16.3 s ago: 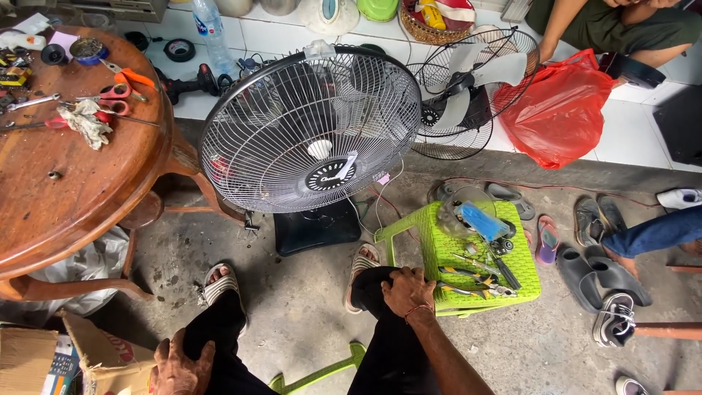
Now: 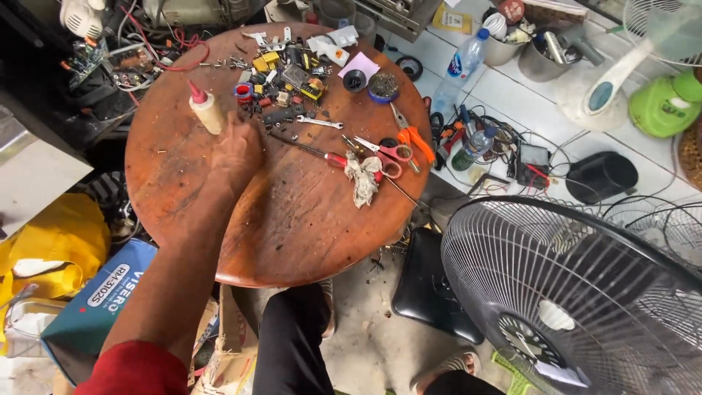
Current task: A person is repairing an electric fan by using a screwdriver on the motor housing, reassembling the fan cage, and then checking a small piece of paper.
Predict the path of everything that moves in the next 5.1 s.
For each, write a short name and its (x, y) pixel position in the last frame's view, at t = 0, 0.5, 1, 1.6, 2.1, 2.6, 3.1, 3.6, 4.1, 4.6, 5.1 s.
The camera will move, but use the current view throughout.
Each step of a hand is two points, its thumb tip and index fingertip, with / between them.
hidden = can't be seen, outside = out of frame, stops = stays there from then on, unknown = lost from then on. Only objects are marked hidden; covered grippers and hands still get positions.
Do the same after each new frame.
small white paper note: (560, 374) (560, 374) (560, 374) (560, 374) (627, 389) outside outside outside outside outside outside
left hand: (256, 146)/(255, 136) (252, 142)/(254, 137) (295, 129)/(289, 109) (300, 351)/(304, 336) unknown

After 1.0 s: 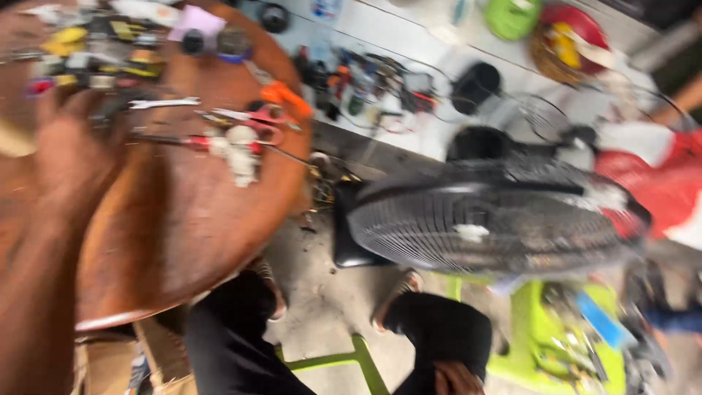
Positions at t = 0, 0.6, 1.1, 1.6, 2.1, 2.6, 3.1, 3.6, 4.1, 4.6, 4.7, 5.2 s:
small white paper note: (506, 285) (506, 285) (522, 257) (410, 359) (366, 385) (357, 375) outside (371, 377) (393, 374) (377, 379) (377, 371) (367, 380)
left hand: (125, 117)/(105, 93) (248, 343)/(247, 328) unknown
right hand: (441, 370)/(434, 363) (484, 358)/(477, 350) (548, 286)/(549, 298) (440, 391)/(435, 382) outside/(365, 376) outside outside outside outside outside outside outside

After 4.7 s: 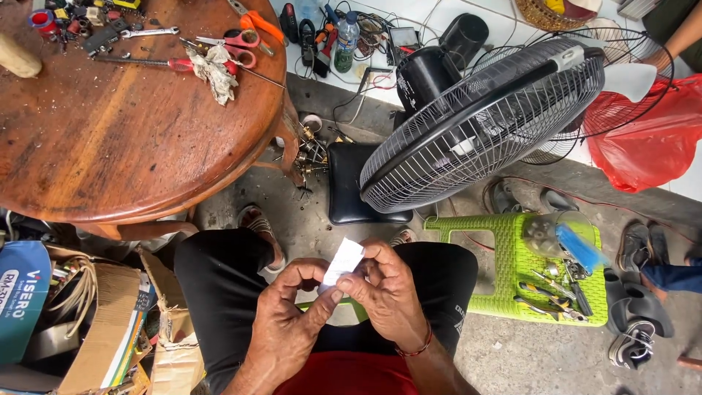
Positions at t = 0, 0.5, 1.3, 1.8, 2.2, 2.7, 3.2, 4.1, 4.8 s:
small white paper note: (342, 266) (332, 274) (321, 290) (324, 274) (331, 259) (341, 255) (361, 262) (341, 282) (356, 322)
left hand: (338, 291)/(332, 287) (321, 284)/(326, 291) (325, 298)/(327, 257) (285, 271)/(289, 266) (272, 252)/(284, 267) (322, 256)/(308, 242) (315, 270)/(313, 250) (307, 259)/(307, 257) (367, 307)/(359, 277)
right hand: (340, 280)/(349, 262) (339, 273)/(345, 270) (346, 266)/(348, 265) (377, 251)/(376, 254) (389, 248)/(392, 250) (397, 253)/(403, 250) (411, 235)/(408, 236) (379, 268)/(381, 260) (353, 304)/(354, 293)

